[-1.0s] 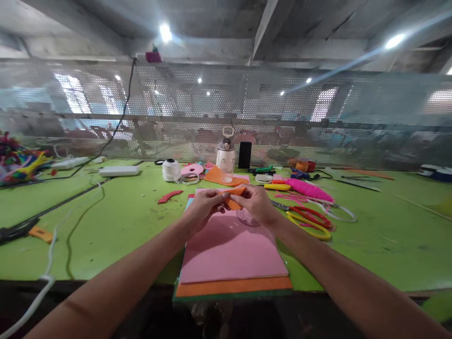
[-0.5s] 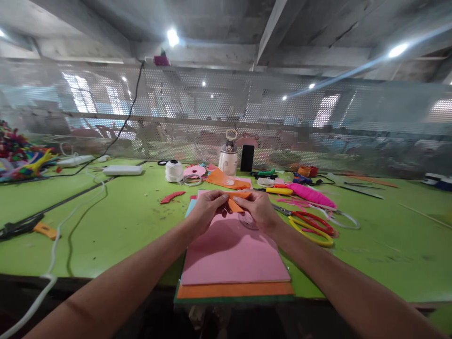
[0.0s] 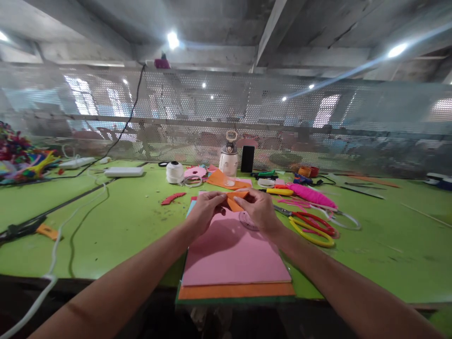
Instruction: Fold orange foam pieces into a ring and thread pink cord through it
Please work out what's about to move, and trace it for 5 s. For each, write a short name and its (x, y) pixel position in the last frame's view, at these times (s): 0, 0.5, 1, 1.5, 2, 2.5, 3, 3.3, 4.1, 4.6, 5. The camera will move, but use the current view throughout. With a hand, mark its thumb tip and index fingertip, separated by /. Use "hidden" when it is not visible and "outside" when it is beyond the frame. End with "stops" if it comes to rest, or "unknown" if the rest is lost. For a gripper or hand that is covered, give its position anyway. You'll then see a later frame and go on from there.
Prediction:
small orange foam piece: (236, 201) (234, 203) (234, 205) (234, 207) (234, 205) (234, 204) (235, 204) (235, 203) (232, 203) (236, 209) (236, 210)

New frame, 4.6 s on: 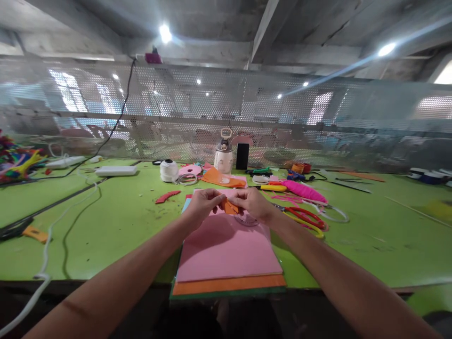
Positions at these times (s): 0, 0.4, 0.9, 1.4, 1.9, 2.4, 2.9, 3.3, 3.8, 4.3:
small orange foam piece: (230, 206) (230, 207) (230, 205) (231, 207) (228, 200) (226, 197) (226, 195) (226, 198) (223, 196) (219, 196)
left hand: (228, 196)/(224, 203) (228, 197)/(225, 203) (226, 195)/(224, 201) (230, 204)/(224, 208) (233, 204)/(229, 210) (233, 202)/(234, 207) (225, 197)/(231, 200) (225, 196)/(225, 198) (228, 202)/(227, 201) (230, 198)/(230, 203)
right hand: (226, 199)/(234, 208) (225, 198)/(231, 206) (225, 196)/(233, 203) (226, 204)/(233, 206) (228, 194)/(231, 204) (226, 197)/(234, 206) (230, 197)/(227, 196) (233, 206)/(230, 204) (231, 206)/(226, 199) (230, 198)/(225, 196)

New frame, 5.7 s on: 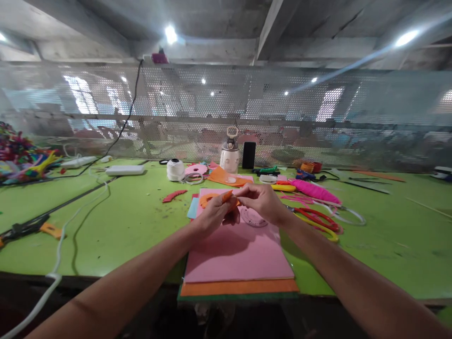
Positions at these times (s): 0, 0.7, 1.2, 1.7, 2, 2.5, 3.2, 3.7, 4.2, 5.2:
small orange foam piece: (227, 197) (230, 201) (229, 200) (230, 200) (228, 196) (222, 193) (221, 195) (219, 190) (225, 191) (229, 190)
left hand: (241, 196)/(237, 210) (248, 204)/(238, 221) (245, 206)/(236, 219) (245, 206)/(239, 217) (240, 200)/(236, 212) (236, 195)/(240, 202) (232, 198)/(236, 202) (232, 194)/(237, 196) (238, 197)/(237, 206) (238, 198)/(235, 200)
right hand: (236, 200)/(234, 197) (238, 203)/(239, 202) (238, 203)/(240, 203) (236, 202)/(240, 205) (235, 194)/(238, 201) (234, 194)/(238, 197) (234, 204)/(231, 206) (237, 204)/(226, 201) (233, 195)/(240, 211) (234, 198)/(240, 206)

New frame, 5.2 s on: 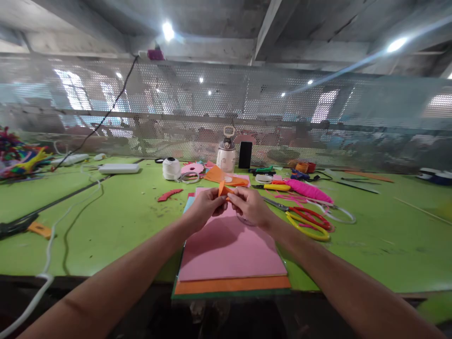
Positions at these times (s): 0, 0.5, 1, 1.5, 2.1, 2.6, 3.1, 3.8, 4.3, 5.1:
small orange foam piece: (225, 189) (227, 191) (228, 193) stops
right hand: (229, 197)/(235, 205) (231, 191)/(237, 200) (234, 195)/(228, 181) (235, 203)/(223, 186) (231, 202)/(222, 187) (230, 203)/(223, 186) (230, 201)/(224, 185) (231, 202)/(224, 187) (231, 203)/(223, 188) (232, 198)/(225, 185)

